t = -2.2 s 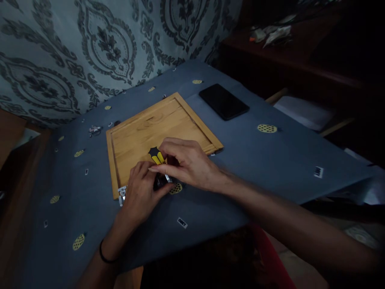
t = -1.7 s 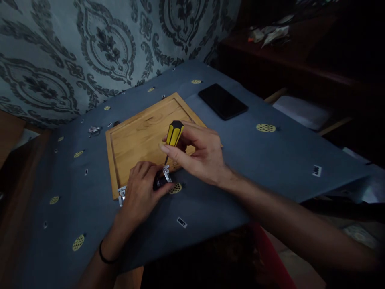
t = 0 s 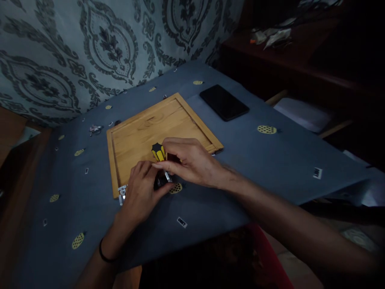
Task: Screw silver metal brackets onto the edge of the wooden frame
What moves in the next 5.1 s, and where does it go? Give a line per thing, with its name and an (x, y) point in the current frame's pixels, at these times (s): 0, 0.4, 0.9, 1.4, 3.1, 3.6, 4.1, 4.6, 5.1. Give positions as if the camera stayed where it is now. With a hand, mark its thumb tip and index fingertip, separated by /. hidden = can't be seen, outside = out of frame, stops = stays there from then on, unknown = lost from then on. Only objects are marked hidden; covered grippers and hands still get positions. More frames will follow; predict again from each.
yellow and black screwdriver: (161, 157) (167, 148) (166, 146) (163, 149) (177, 132) (176, 132) (176, 131) (175, 132) (180, 132)
silver metal bracket: hidden hidden hidden hidden hidden (97, 143) (98, 147) (100, 151) (100, 153)
left hand: (171, 179)/(164, 168) (172, 180)/(165, 169) (172, 181)/(165, 169) (174, 183)/(166, 169) (97, 135)/(93, 131) (93, 140)/(89, 137) unknown
right hand: (152, 162)/(174, 165) (155, 152)/(173, 158) (155, 151)/(176, 156) (154, 155)/(172, 158) (166, 124)/(182, 129) (165, 125)/(182, 130) (168, 124)/(182, 129) (165, 126)/(181, 131) (173, 121)/(184, 120)

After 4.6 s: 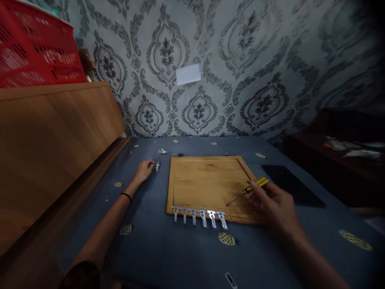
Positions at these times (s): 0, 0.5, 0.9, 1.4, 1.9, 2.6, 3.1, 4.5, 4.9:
yellow and black screwdriver: (248, 189) (251, 192) (285, 204) (287, 263) (273, 258) (265, 252) (265, 249) (286, 224) (264, 232)
silver metal bracket: (158, 166) (158, 168) (173, 171) (246, 222) (244, 225) (238, 221) (236, 222) stops
left hand: (157, 165)/(155, 161) (158, 167)/(156, 164) (173, 170)/(170, 171) (241, 213)/(242, 215) (232, 207)/(234, 205) (243, 249)/(233, 220) (243, 242)/(234, 221) (238, 237)/(234, 218) (237, 235)/(234, 217)
right hand: (244, 182)/(251, 191) (251, 181)/(254, 184) (294, 184)/(282, 190) (259, 235)/(248, 227) (245, 230)/(245, 233) (236, 225)/(240, 231) (236, 224)/(243, 231) (262, 207)/(265, 220) (250, 229)/(234, 217)

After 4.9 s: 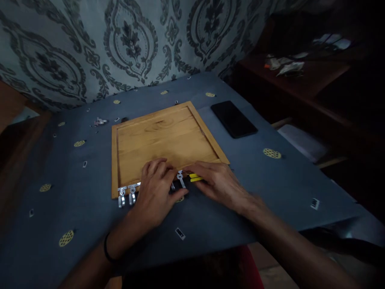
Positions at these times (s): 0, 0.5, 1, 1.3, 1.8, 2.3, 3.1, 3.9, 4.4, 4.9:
yellow and black screwdriver: (206, 176) (206, 182) (209, 184) (209, 185) (208, 185) (208, 185) (207, 187) (207, 187) (208, 187) (250, 166)
left hand: (184, 188)/(180, 173) (182, 187)/(181, 172) (179, 186)/(181, 172) (179, 184)/(181, 172) (178, 185)/(180, 171) (175, 188)/(174, 170) (177, 186)/(180, 173) (178, 187)/(178, 176) (179, 188)/(178, 176) (183, 189)/(179, 173)
right hand: (195, 178)/(180, 173) (199, 181)/(185, 180) (196, 180)/(186, 182) (197, 179)/(187, 181) (196, 180)/(182, 177) (195, 183)/(181, 180) (194, 183)/(180, 178) (195, 185)/(184, 184) (197, 184)/(182, 182) (259, 151)/(228, 156)

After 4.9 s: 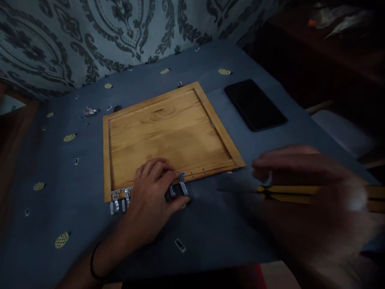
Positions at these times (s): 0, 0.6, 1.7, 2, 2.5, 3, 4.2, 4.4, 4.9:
yellow and black screwdriver: (295, 193) (251, 196) (236, 197) (235, 202) (239, 217) (239, 220) (236, 229) (236, 229) (236, 226)
right hand: (317, 170)/(252, 169) (235, 195)/(221, 182) (216, 195)/(209, 185) (214, 192)/(215, 201) (212, 191)/(212, 213) (211, 196)/(214, 217) (208, 200)/(216, 219) (209, 202)/(217, 222) (209, 197)/(213, 217)

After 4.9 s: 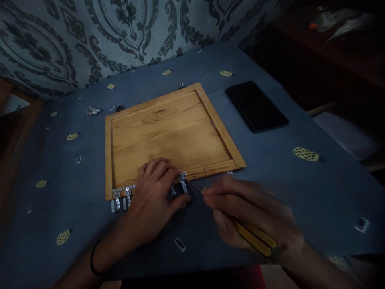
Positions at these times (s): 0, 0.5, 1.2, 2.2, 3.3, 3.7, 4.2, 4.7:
yellow and black screwdriver: (236, 223) (235, 223) (236, 224) (240, 229) (245, 233) (246, 231) (243, 226) (240, 221)
right hand: (210, 195)/(213, 215) (210, 195)/(212, 215) (210, 197)/(213, 217) (213, 207)/(208, 211) (218, 207)/(212, 215) (222, 204)/(213, 210) (218, 204)/(213, 215) (214, 199)/(211, 213)

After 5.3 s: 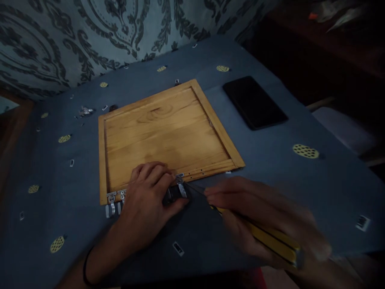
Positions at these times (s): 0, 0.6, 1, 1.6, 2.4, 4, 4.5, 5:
yellow and black screwdriver: (242, 223) (236, 217) (234, 217) (235, 218) (244, 221) (239, 220) (249, 219) (236, 215)
right hand: (218, 199)/(211, 211) (211, 194)/(208, 212) (213, 196)/(211, 213) (211, 196)/(210, 215) (217, 197)/(211, 206) (215, 195)/(213, 217) (220, 195)/(214, 209) (211, 194)/(213, 212)

